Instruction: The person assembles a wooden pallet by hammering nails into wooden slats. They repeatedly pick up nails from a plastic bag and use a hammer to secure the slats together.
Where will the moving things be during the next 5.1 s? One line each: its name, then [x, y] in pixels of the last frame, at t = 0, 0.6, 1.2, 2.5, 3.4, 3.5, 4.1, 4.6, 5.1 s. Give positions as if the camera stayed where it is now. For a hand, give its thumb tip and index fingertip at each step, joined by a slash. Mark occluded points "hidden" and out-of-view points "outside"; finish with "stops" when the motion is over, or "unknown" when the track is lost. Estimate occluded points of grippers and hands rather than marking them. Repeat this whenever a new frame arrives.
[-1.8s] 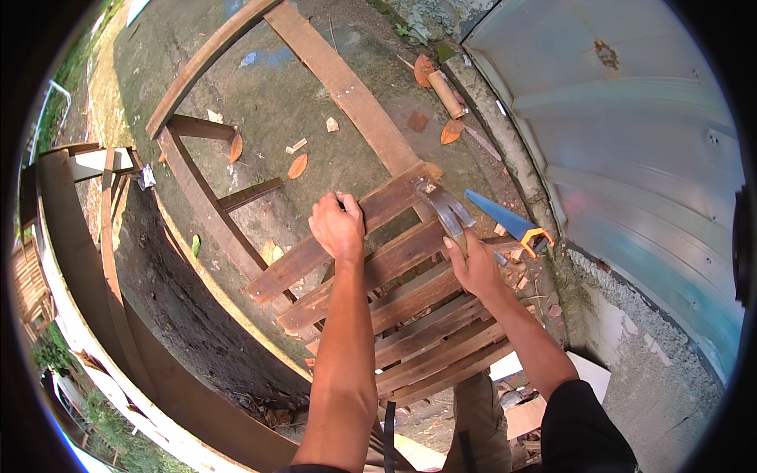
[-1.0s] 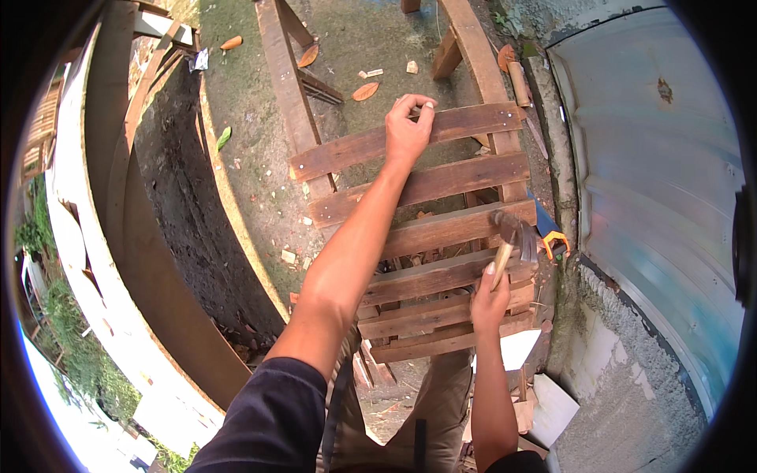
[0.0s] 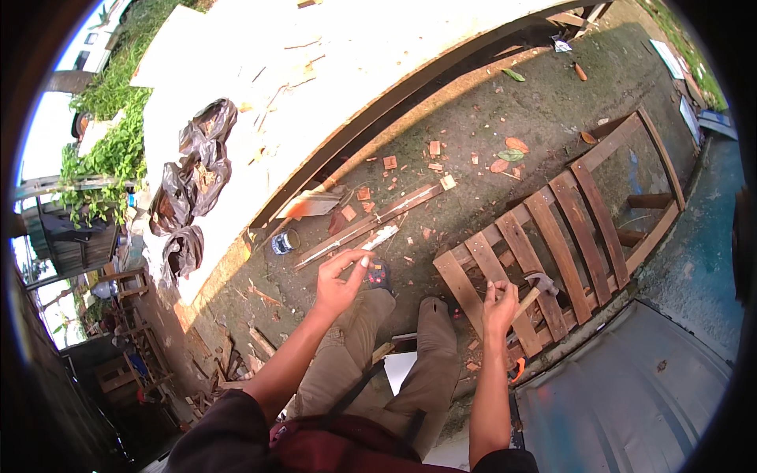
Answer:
claw hammer with wooden handle: [529, 297] [527, 304] [527, 304] [527, 304] [537, 291] [531, 290] [524, 294] [547, 268] [568, 231]
small metal nail: hidden hidden [229, 166] [330, 287] [482, 252] [504, 241] [582, 174] stops
left hand: [365, 260]/[370, 254] [217, 179]/[212, 175] [230, 167]/[229, 168] [323, 290]/[331, 298] [481, 256]/[484, 246] [503, 242]/[503, 238] [582, 174]/[581, 171] stops
right hand: [491, 285]/[497, 286] [235, 196]/[234, 183] [253, 187]/[254, 170] [329, 291]/[332, 289] [525, 292]/[535, 298] [516, 295]/[526, 301] [514, 289]/[511, 299] [539, 258]/[530, 265] [557, 225]/[552, 231]

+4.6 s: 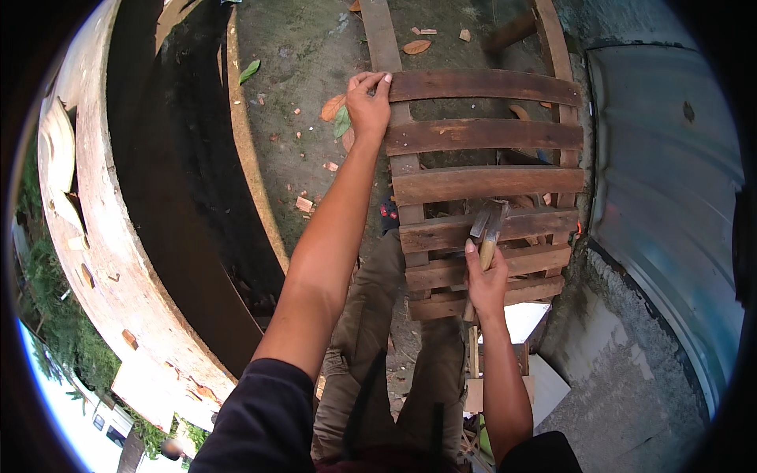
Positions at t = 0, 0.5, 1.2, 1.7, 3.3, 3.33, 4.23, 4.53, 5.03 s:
claw hammer with wooden handle: [487, 242] [460, 208] [413, 99] [415, 98] [419, 104] [421, 103] [422, 102] [424, 97] [423, 90]
left hand: [388, 77]/[384, 73] [390, 79]/[385, 74] [391, 88]/[390, 79] [392, 87]/[391, 78] [390, 92]/[383, 82] [389, 93]/[382, 83] stops
right hand: [469, 242]/[470, 254] [443, 216]/[446, 222] [404, 106]/[419, 121] [407, 106]/[422, 119] [413, 117]/[422, 116] [415, 119]/[423, 117] [418, 112]/[426, 114] [416, 112]/[425, 112] [414, 105]/[423, 108]

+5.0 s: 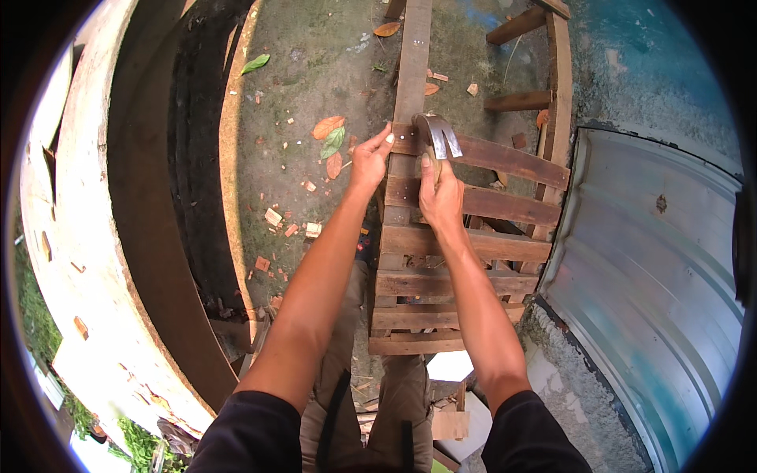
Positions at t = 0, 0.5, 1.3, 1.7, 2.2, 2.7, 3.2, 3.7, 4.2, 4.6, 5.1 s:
claw hammer with wooden handle: [438, 151] [460, 172] [409, 355] [419, 319] [421, 353] [421, 353] [421, 353] [421, 353] [421, 353] [421, 353] [408, 335]
small metal nail: hidden hidden hidden hidden hidden hidden [201, 436] [275, 472] [342, 458] [361, 431] [374, 339]
left hand: [395, 137]/[391, 125] [361, 174]/[361, 166] [358, 412]/[364, 405] [347, 418]/[350, 411] outside [245, 452]/[237, 452] [245, 455]/[239, 456] [302, 472]/[295, 468] [348, 462]/[343, 457] [359, 433]/[360, 431] [367, 381]/[358, 368]
right hand: [425, 163]/[429, 165] [444, 179]/[445, 189] [414, 358]/[426, 346] [424, 322]/[435, 311] [283, 458]/[273, 456] [207, 438]/[198, 434] [206, 437]/[200, 435] outside/[274, 469] [342, 461]/[338, 454] [426, 352]/[435, 335] [404, 338]/[420, 323]

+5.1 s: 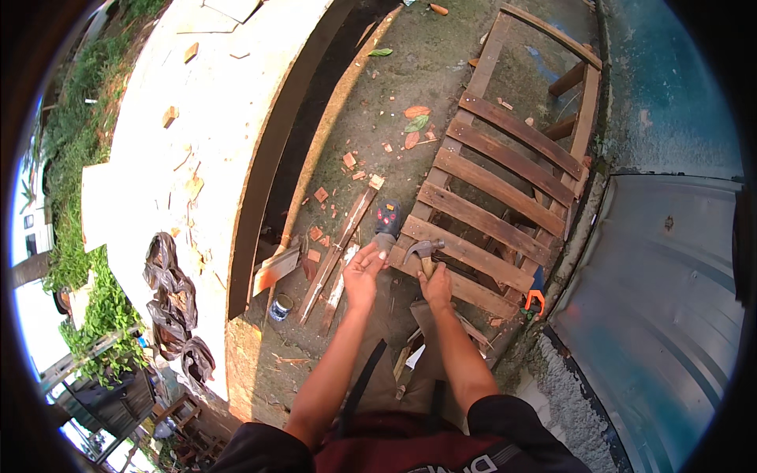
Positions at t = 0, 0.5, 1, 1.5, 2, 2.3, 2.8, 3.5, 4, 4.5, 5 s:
claw hammer with wooden handle: [426, 260] [447, 241] [477, 179] [473, 169] [488, 115] [486, 113] [490, 137] [486, 134] [481, 110] stops
small metal nail: [404, 214] [447, 139] [468, 106] [471, 108] [470, 113] [471, 112] [468, 121] [471, 110] [471, 112] [473, 114] hidden
left hand: [382, 253]/[378, 245] [446, 141]/[444, 140] [467, 108]/[466, 105] [468, 110]/[469, 107] [467, 114]/[468, 110] [468, 114]/[470, 110] [465, 124]/[466, 120] [469, 112]/[468, 107] [469, 115]/[469, 110] [469, 117]/[469, 111] [455, 136]/[448, 135]
right hand: [419, 274]/[437, 267] [436, 248]/[444, 251] [468, 181]/[462, 195] [463, 172]/[456, 186] [475, 120]/[484, 125] [478, 116]/[485, 124] [483, 138]/[483, 152] [479, 136]/[480, 148] [471, 113]/[481, 120] [471, 115]/[479, 122] [477, 111]/[481, 123]

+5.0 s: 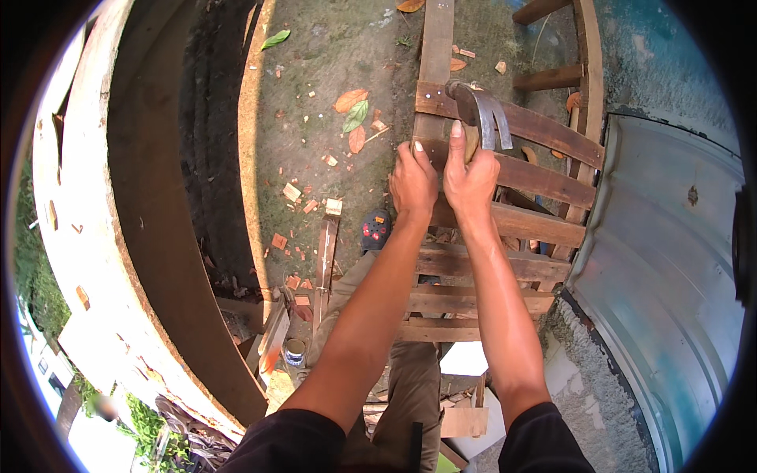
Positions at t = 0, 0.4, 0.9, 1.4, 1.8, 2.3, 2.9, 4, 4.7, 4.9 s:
claw hammer with wooden handle: [475, 130] [455, 138] [475, 130] [469, 153] [466, 131] [479, 143] [467, 141] [463, 130] [500, 320] [505, 329]
left hand: [420, 147]/[408, 142] [415, 149]/[405, 148] [407, 147]/[402, 142] [407, 150]/[404, 147] [407, 153]/[403, 149] [408, 153]/[405, 151] [409, 154]/[406, 155] [407, 154]/[409, 162] [400, 145]/[396, 155] [395, 139]/[385, 141]
right hand: [456, 123]/[462, 131] [442, 143]/[452, 136] [449, 134]/[455, 123] [450, 150]/[453, 145] [451, 135]/[457, 135] [456, 142]/[461, 135] [451, 144]/[458, 137] [448, 133]/[454, 132] [495, 311]/[500, 311] [500, 320]/[512, 319]

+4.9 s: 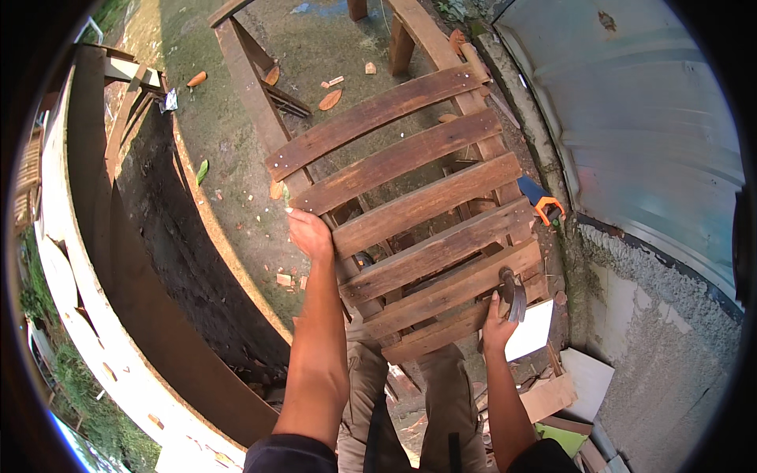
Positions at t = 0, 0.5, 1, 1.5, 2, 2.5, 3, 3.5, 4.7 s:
claw hammer with wooden handle: [507, 302] [468, 293] [466, 280] [467, 276] [468, 277] [470, 272] [470, 277] [466, 276] [568, 346]
slatted wooden pallet frame: [400, 171] [435, 210] [422, 199] [415, 189] [414, 199] [414, 205] [419, 205] [429, 207] [467, 215]
left hand: [293, 206]/[296, 209] [392, 275]/[372, 252] [404, 294]/[381, 271] unknown
right hand: [496, 296]/[510, 287] [463, 301]/[476, 294] [458, 297]/[482, 266] [455, 297]/[482, 261] [458, 294]/[485, 258] [458, 290]/[484, 254] [457, 291]/[483, 256] [467, 289]/[477, 262] [563, 339]/[560, 341]

